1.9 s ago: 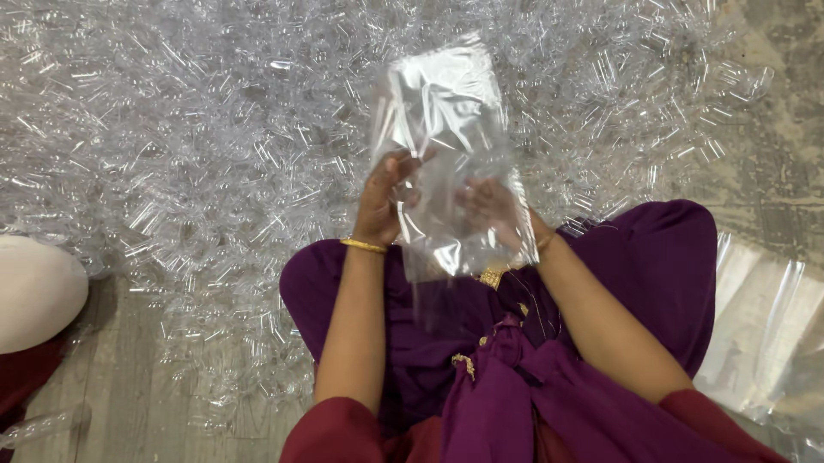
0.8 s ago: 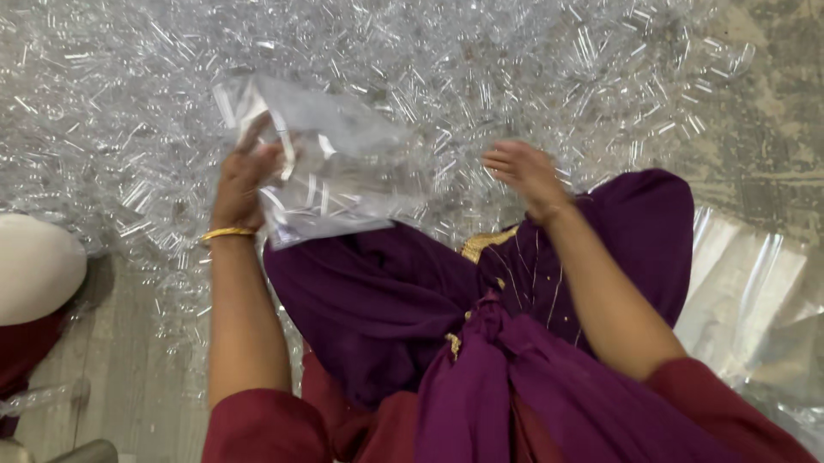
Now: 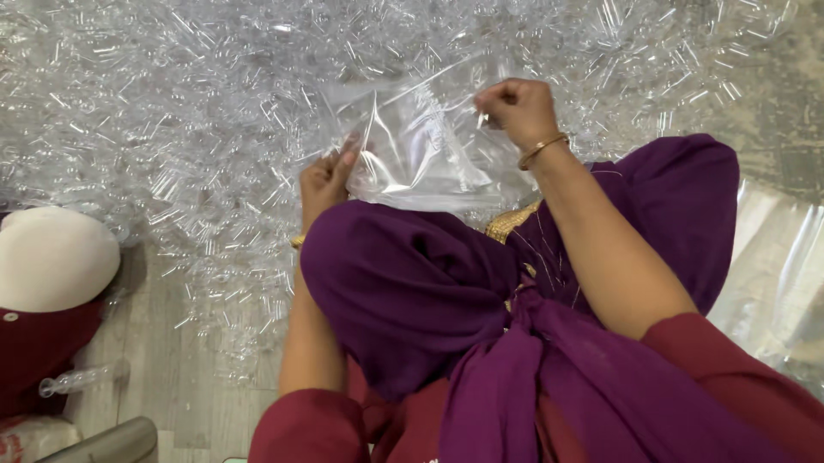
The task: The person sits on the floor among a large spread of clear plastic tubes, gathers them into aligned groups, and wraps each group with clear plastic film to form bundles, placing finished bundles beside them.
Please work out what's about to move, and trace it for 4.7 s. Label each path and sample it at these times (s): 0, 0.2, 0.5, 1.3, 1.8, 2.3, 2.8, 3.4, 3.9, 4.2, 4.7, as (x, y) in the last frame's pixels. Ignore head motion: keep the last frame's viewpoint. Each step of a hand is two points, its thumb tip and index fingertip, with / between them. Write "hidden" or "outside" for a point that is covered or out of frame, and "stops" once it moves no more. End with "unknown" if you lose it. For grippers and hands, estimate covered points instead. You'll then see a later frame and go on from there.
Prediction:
long clear plastic film bag: (425, 139) (539, 99) (515, 69) (423, 60) (466, 73) (463, 69) (461, 92) (542, 103) (595, 161) (607, 216) (505, 244)
left hand: (344, 157)/(349, 153) (340, 248)/(344, 243) (339, 298)/(346, 287) (410, 90)/(413, 82) (432, 101)/(420, 77) (439, 124)/(431, 114) (398, 126)/(405, 107) (550, 184)/(602, 121) (588, 187)/(616, 169) (465, 47)/(467, 57) (431, 48)/(424, 44)
right hand: (485, 98)/(484, 100) (610, 55)/(610, 50) (557, 59)/(561, 60) (477, 77)/(472, 71) (472, 95)/(475, 105) (447, 111)/(455, 127) (483, 127)/(494, 125) (497, 88)/(484, 64) (486, 56)/outside (436, 118)/(438, 117) (408, 253)/(396, 240)

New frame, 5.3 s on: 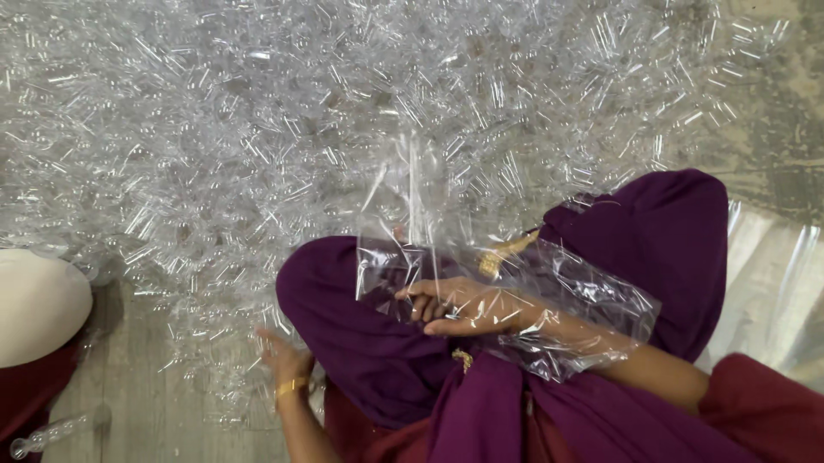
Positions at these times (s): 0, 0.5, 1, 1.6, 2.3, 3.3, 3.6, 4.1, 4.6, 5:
long clear plastic film bag: (470, 277) (488, 245) (527, 215) (600, 259) (595, 285) (381, 406) (372, 359) stops
clear plastic tube: hidden hidden hidden hidden hidden hidden hidden hidden (545, 150) (563, 151)
left hand: (309, 327)/(250, 335) (312, 239)/(244, 192) (411, 154)/(382, 76) (312, 164)/(256, 174) (422, 83)/(381, 84) (373, 30)/outside (357, 134)/(342, 97) (412, 137)/(408, 117) (425, 139)/(425, 141) (398, 159)/(393, 152)
right hand: (427, 332)/(400, 295) (442, 294)/(421, 250) (481, 267)/(473, 214) (520, 247)/(514, 213) (493, 233)/(493, 233) outside (496, 244)/(483, 233) (515, 158)/(503, 139) (540, 149)/(537, 141) (572, 140)/(581, 131)

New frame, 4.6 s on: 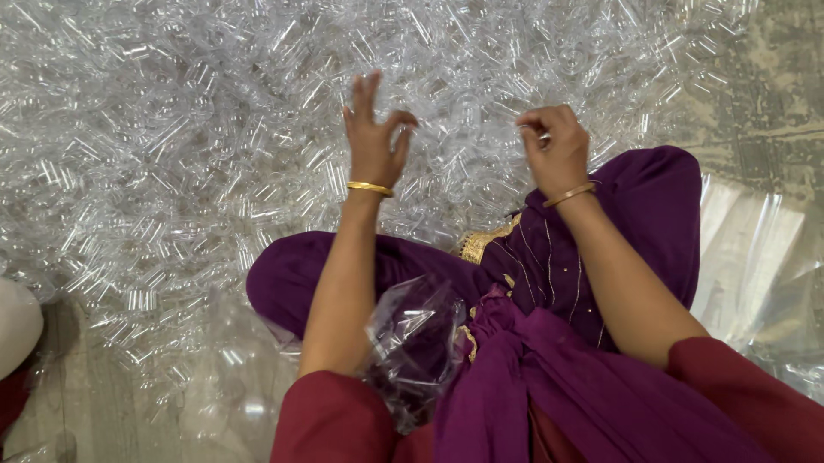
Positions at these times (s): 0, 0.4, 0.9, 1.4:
small bunch of clear plastic tubes: hidden (391, 158) (435, 158) (347, 147)
clear plastic tube: (533, 131) (549, 132) (457, 125) hidden
left hand: (410, 125)/(410, 126) (384, 146)/(379, 139) (438, 148)/(442, 119) (316, 121)/(345, 104)
right hand: (528, 130)/(525, 122) (558, 120)/(566, 110) (477, 120)/(472, 110) (517, 113)/(518, 96)

